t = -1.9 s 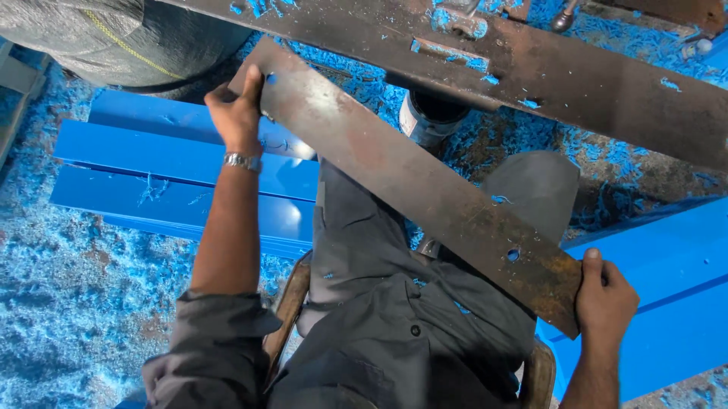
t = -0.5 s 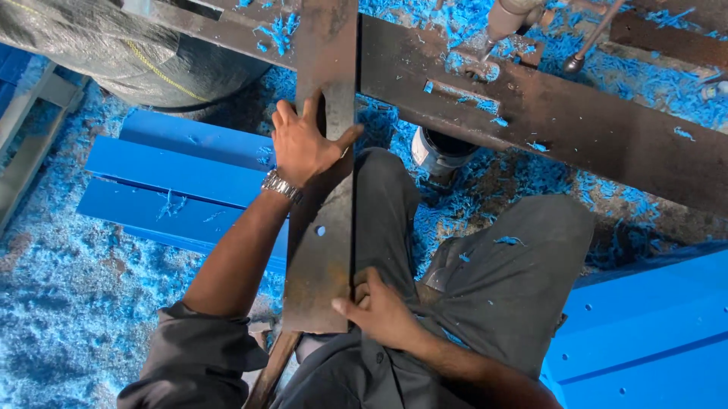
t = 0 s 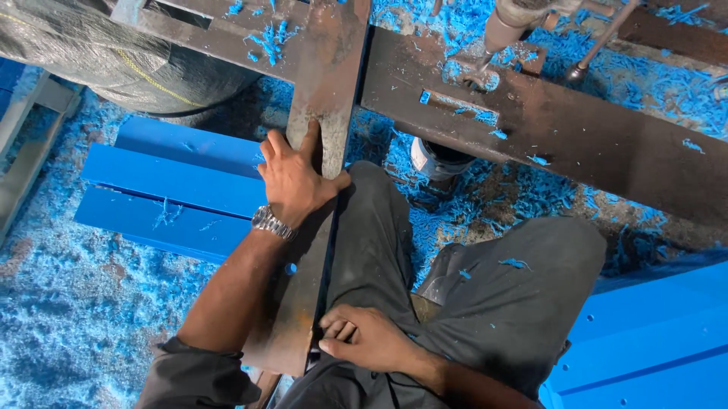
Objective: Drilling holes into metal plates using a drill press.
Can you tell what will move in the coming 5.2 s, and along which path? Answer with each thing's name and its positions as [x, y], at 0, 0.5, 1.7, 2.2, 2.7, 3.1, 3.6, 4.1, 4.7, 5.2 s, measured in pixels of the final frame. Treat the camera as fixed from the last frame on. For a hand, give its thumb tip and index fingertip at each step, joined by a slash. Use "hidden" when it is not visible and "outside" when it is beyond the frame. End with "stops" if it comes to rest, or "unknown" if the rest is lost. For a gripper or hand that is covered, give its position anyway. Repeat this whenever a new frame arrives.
rusty metal template plate with two holes: [313, 170] [299, 199] [354, 174] [361, 182] [350, 181] stops
drill press feed handle: [604, 39] [604, 39] [604, 39] [604, 39] [604, 39] [669, 36] [640, 51] [634, 53] [623, 53] [615, 53]
left hand: [347, 181]/[312, 120] [316, 241]/[297, 175] [369, 213]/[385, 148] [458, 151]/[461, 90] [442, 144]/[434, 76] [449, 139]/[440, 74] stops
right hand: [326, 347]/[327, 323] [514, 129]/[532, 110] unknown

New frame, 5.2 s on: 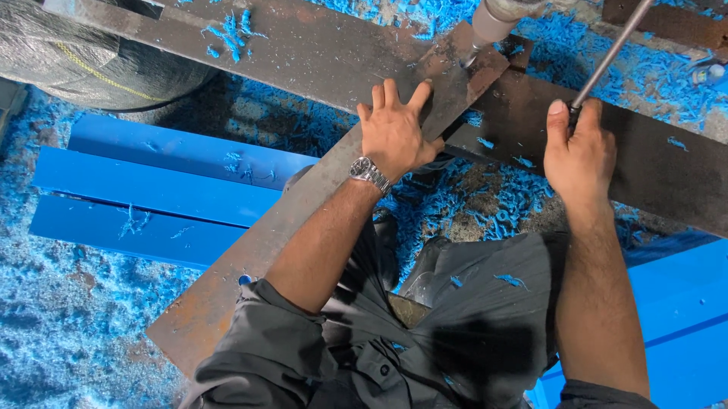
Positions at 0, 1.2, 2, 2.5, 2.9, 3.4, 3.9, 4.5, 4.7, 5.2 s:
drill press feed handle: [612, 55] [603, 49] [615, 25] outside outside outside outside outside outside outside
right hand: [555, 106]/[575, 111] [556, 82]/[582, 79] [565, 60]/[609, 50] [574, 28]/[610, 24] [586, 14]/outside outside unknown

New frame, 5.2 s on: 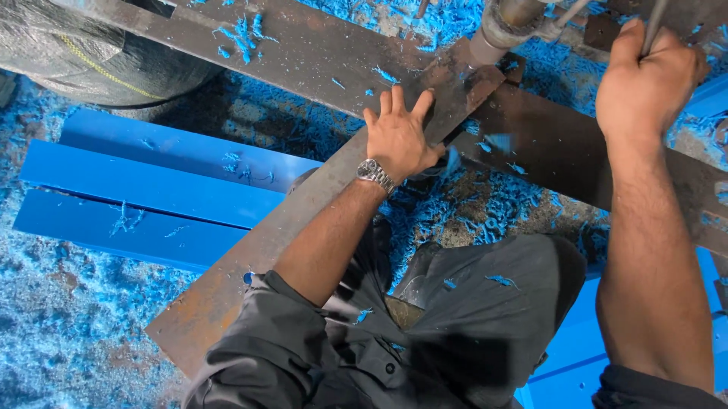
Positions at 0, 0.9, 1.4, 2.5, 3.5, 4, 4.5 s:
rusty metal template plate with two holes: [331, 201] [330, 199] [329, 200] [330, 205] [334, 207] [336, 212] [372, 225]
drill press feed handle: [656, 23] [653, 50] [640, 46] [650, 36] hidden hidden [631, 65]
left hand: [442, 149]/[430, 93] [440, 154]/[429, 91] [440, 154]/[428, 91] [443, 158]/[431, 94] [444, 160]/[433, 101] [444, 169]/[435, 105] [489, 238]/[518, 179]
right hand: [638, 37]/[629, 72] [639, 42]/[619, 72] [633, 38]/[620, 66] [635, 30]/[621, 44] unknown

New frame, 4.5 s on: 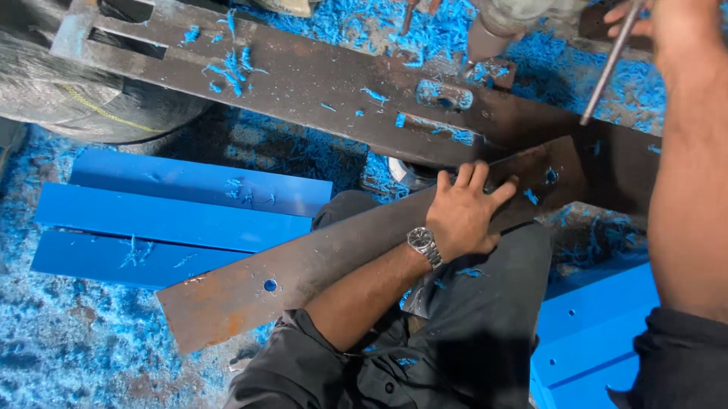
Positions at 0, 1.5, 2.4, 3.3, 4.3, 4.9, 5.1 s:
rusty metal template plate with two holes: [375, 241] [441, 398] [429, 392] [415, 373] [398, 353] [405, 342] [407, 350]
left hand: [493, 242]/[514, 181] [405, 352]/[411, 317] [420, 366]/[426, 348] [421, 361]/[410, 302] [363, 340]/[359, 301] [214, 254]/[187, 250] [213, 263]/[189, 257]
right hand: outside outside [460, 405]/[530, 381] [472, 382]/[521, 364] [572, 379]/[607, 380] [596, 371]/[608, 383] [595, 380]/[608, 394]

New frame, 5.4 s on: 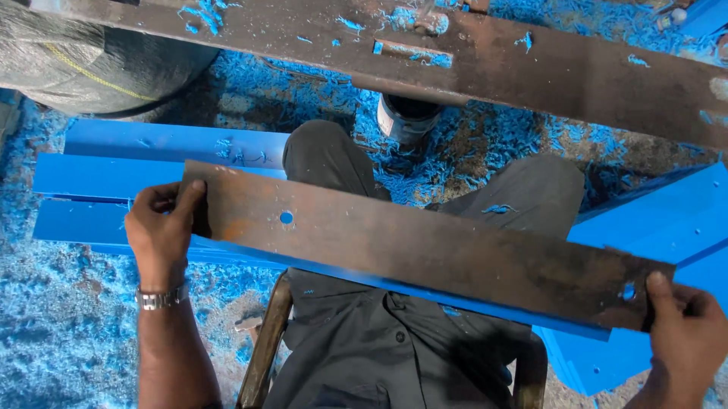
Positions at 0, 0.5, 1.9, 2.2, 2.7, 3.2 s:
rusty metal template plate with two holes: [423, 247] [420, 178] [452, 168] stops
blue plastic strip: [404, 291] [404, 291] [560, 374] [549, 385] [514, 348] [563, 304]
left hand: [202, 185]/[186, 189] [226, 135]/[211, 131] [637, 285]/[623, 252] [592, 309]/[586, 301] [614, 322]/[605, 324] [533, 273]/[535, 273]
right hand: [653, 292]/[663, 299] [612, 208]/[621, 215] outside outside outside [478, 372]/[472, 359]

